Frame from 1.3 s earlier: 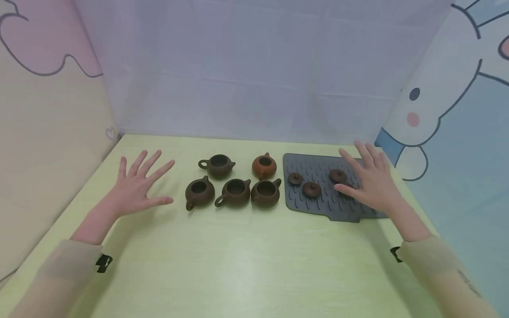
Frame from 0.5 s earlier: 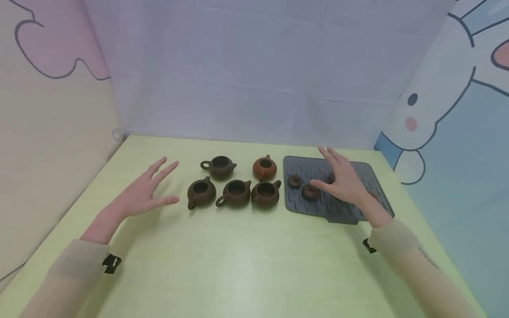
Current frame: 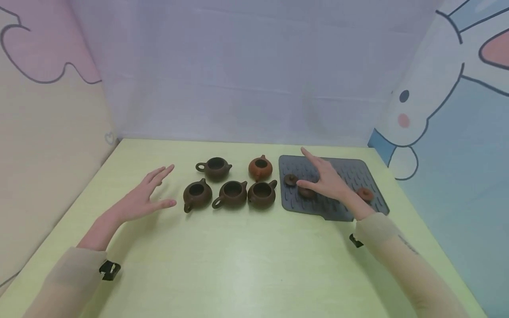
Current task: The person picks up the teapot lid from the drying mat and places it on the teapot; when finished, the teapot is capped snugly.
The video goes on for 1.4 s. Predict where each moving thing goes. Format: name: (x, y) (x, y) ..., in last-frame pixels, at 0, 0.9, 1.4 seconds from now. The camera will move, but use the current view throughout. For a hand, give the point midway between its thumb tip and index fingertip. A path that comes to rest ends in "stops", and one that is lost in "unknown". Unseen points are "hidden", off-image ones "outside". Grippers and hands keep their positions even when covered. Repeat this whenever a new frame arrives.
left hand: (172, 184) (177, 188) (184, 191)
right hand: (299, 166) (289, 172) (289, 176)

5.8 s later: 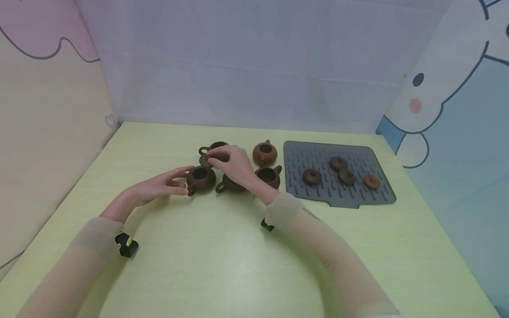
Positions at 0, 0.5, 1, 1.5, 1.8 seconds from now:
small dark brown teapot lid: (207, 161) (199, 168) (198, 173) stops
right hand: (206, 157) (199, 163) stops

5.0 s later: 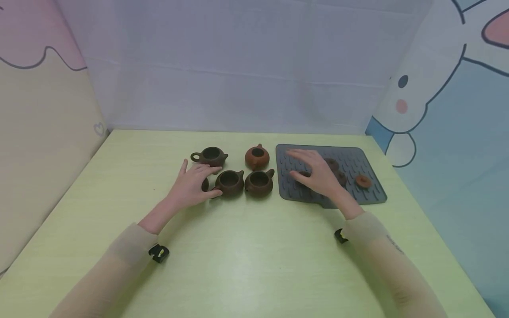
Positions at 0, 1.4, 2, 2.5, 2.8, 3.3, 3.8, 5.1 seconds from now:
brown round teapot lid: (304, 177) (304, 179) (303, 176) (293, 169) (284, 166) (265, 168) (245, 169) (227, 178)
right hand: (287, 163) (304, 176) (303, 173) (293, 167) (285, 164) (266, 165) (247, 167) (227, 175)

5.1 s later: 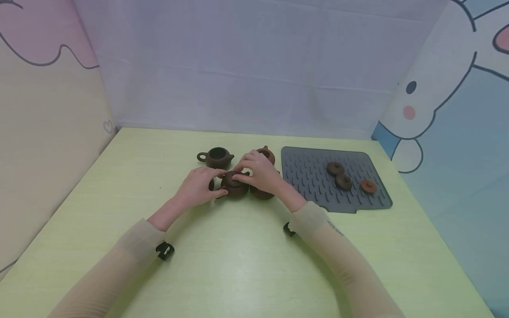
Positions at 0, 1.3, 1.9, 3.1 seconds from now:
right hand: (233, 175) (248, 168) (267, 163) (313, 162)

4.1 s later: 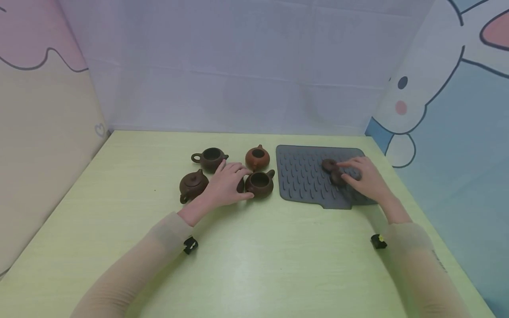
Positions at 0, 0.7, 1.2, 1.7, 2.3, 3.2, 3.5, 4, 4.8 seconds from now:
dark brown round teapot lid: (338, 178) (338, 178) (338, 179) (332, 175) (316, 172) (289, 168) (281, 169) (267, 170) (259, 176)
right hand: (340, 171) (341, 175) (339, 176) (334, 173) (318, 169) (290, 166) (283, 166) (269, 168) (260, 173)

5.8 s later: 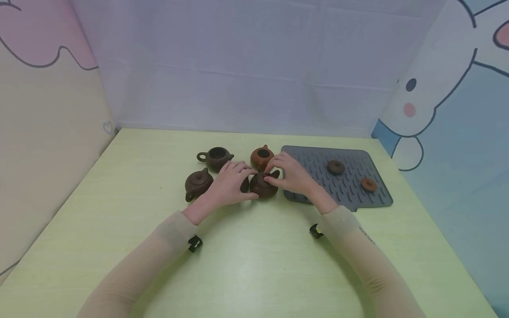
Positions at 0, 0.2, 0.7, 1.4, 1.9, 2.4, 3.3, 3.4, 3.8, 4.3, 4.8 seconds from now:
left hand: (255, 184) (254, 181) (238, 167) (213, 153) (209, 152) (210, 157) stops
right hand: (264, 177) (264, 177) (264, 177) (263, 177) (263, 178) (263, 178) (284, 169) (285, 169) (302, 164) (317, 159) (325, 159)

